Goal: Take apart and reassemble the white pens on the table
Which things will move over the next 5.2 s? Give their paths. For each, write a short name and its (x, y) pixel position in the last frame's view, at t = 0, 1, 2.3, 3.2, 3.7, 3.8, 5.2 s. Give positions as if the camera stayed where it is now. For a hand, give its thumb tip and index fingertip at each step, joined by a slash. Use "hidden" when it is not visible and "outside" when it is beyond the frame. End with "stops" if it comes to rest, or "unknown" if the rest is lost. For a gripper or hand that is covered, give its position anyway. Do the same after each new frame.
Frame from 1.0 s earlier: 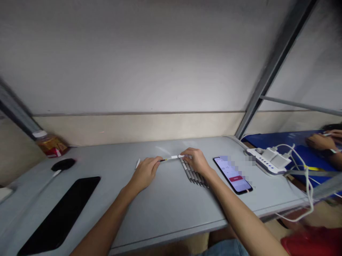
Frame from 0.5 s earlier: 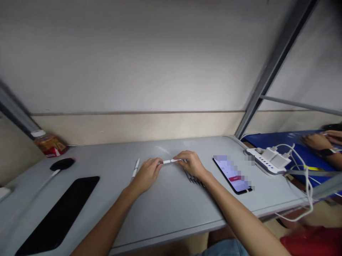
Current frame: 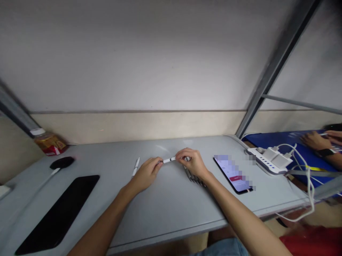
white pen with grey grip: (168, 161) (168, 161) (168, 163) (193, 158) (192, 156) (192, 157) (176, 162)
white pen with grey grip: (135, 169) (135, 169) (135, 169) (136, 172) (136, 172) (135, 173) (142, 163)
left hand: (164, 164)/(165, 166) (162, 163)/(164, 165) (161, 164)/(162, 169) (146, 157)/(143, 154) (139, 164)/(136, 161) (140, 164)/(137, 162) (143, 162)/(142, 159)
right hand: (178, 159)/(176, 161) (176, 163)/(175, 160) (175, 163)/(174, 166) (193, 143)/(191, 140) (192, 143)/(190, 140) (192, 143)/(190, 139) (179, 164)/(174, 159)

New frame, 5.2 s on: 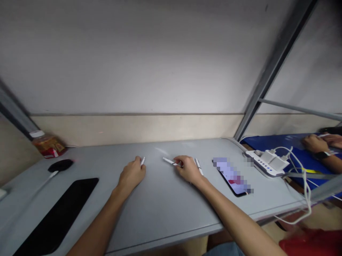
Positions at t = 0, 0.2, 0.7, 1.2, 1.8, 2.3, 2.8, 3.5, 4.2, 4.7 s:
white pen with grey grip: (175, 164) (177, 166) (182, 164) stops
white pen with grey grip: (141, 165) (142, 165) (142, 165) (142, 165) (151, 164) (167, 163) (167, 162) (167, 161) (166, 162) (169, 159)
left hand: (143, 164)/(141, 161) (142, 165)/(141, 162) (143, 165)/(142, 162) (143, 165)/(142, 162) (155, 163)/(158, 157) (163, 167)/(165, 165) (158, 164)/(159, 170) (161, 165)/(162, 167) (161, 164)/(163, 167) (158, 163)/(163, 161)
right hand: (178, 166)/(173, 161) (179, 167)/(175, 166) (183, 166)/(181, 168) (182, 169)/(181, 161) (177, 164)/(178, 157) (176, 156)/(179, 169) (176, 161)/(175, 164) (176, 163)/(175, 158) (175, 163)/(173, 160) (184, 161)/(180, 159)

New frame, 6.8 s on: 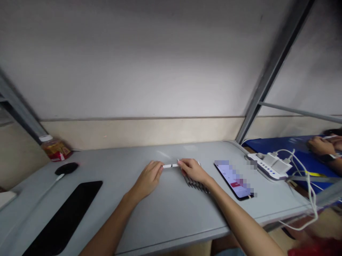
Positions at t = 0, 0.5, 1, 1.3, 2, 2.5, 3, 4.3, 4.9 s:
white pen with grey grip: (169, 166) (168, 168) (168, 170) (169, 167) (194, 165) (194, 165) (193, 166) (178, 169) (181, 174)
bunch of white pens: (195, 179) (195, 179) (195, 179) (195, 179) (195, 179) (195, 179) (195, 179) (195, 179) (189, 173)
left hand: (163, 169)/(166, 172) (163, 169)/(165, 173) (157, 172)/(160, 176) (161, 170)/(163, 175) (154, 161)/(155, 165) (150, 165)/(150, 168) (152, 167)/(151, 169) (154, 168)/(154, 171) (155, 168)/(155, 172)
right hand: (179, 165)/(179, 170) (178, 168)/(178, 170) (176, 174)/(176, 177) (176, 164)/(179, 172) (194, 149)/(194, 147) (194, 149)/(193, 146) (192, 149)/(191, 148) (177, 173)/(178, 165) (178, 171)/(188, 158)

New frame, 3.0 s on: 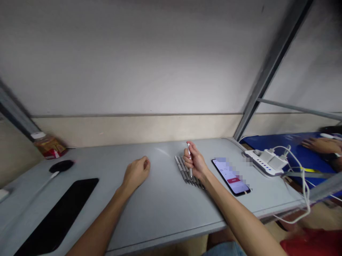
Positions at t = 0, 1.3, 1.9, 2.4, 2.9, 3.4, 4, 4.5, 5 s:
white pen with grey grip: (190, 161) (176, 165) (178, 170) hidden hidden hidden hidden hidden hidden
bunch of white pens: (191, 174) (191, 174) (185, 169) (177, 167) (170, 161) (145, 157) (146, 161) (148, 162) (149, 161)
left hand: (149, 163)/(148, 165) (151, 164)/(151, 167) (152, 164)/(152, 167) (153, 165)/(153, 168) (158, 165)/(159, 168) (168, 173)/(167, 157) (170, 170)/(170, 158) (167, 173)/(170, 160) (168, 169)/(168, 160)
right hand: (189, 145)/(188, 144) (174, 169)/(176, 160) (175, 167)/(186, 154) (181, 174)/(175, 158) (178, 167)/(173, 164) (155, 161)/(159, 143) (151, 165)/(161, 144) (147, 172)/(153, 151) (148, 172)/(153, 152)

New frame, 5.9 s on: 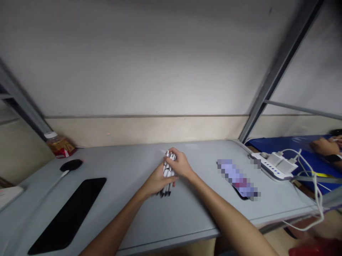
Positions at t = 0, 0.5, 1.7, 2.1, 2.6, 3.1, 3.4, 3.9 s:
bunch of white pens: (168, 174) (161, 177) (160, 176) (159, 177) (159, 177) (156, 178) stops
left hand: (178, 176)/(176, 166) (165, 167)/(162, 168) (163, 170)/(162, 160) stops
right hand: (166, 157)/(166, 156) (162, 161)/(161, 163) (162, 166)/(165, 158) (166, 167)/(165, 159) (165, 168)/(165, 158) (166, 170)/(162, 156) (166, 170)/(164, 156) (167, 171)/(164, 169)

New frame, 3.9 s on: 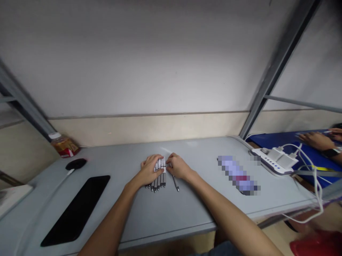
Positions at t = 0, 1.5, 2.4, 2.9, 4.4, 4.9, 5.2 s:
white pen with grey grip: (174, 178) (181, 166) (174, 165) (174, 166) (177, 158) (174, 164) (173, 164)
left hand: (162, 169)/(164, 159) (171, 166)/(174, 167) (171, 165)/(171, 170) (171, 167)/(172, 170) (167, 162)/(171, 161) (171, 165)/(172, 169) (172, 166)/(173, 168)
right hand: (169, 168)/(165, 166) (181, 165)/(180, 173) (177, 166)/(178, 167) (177, 166)/(176, 169) (185, 158)/(181, 157) (177, 165)/(175, 164) (176, 166)/(174, 166)

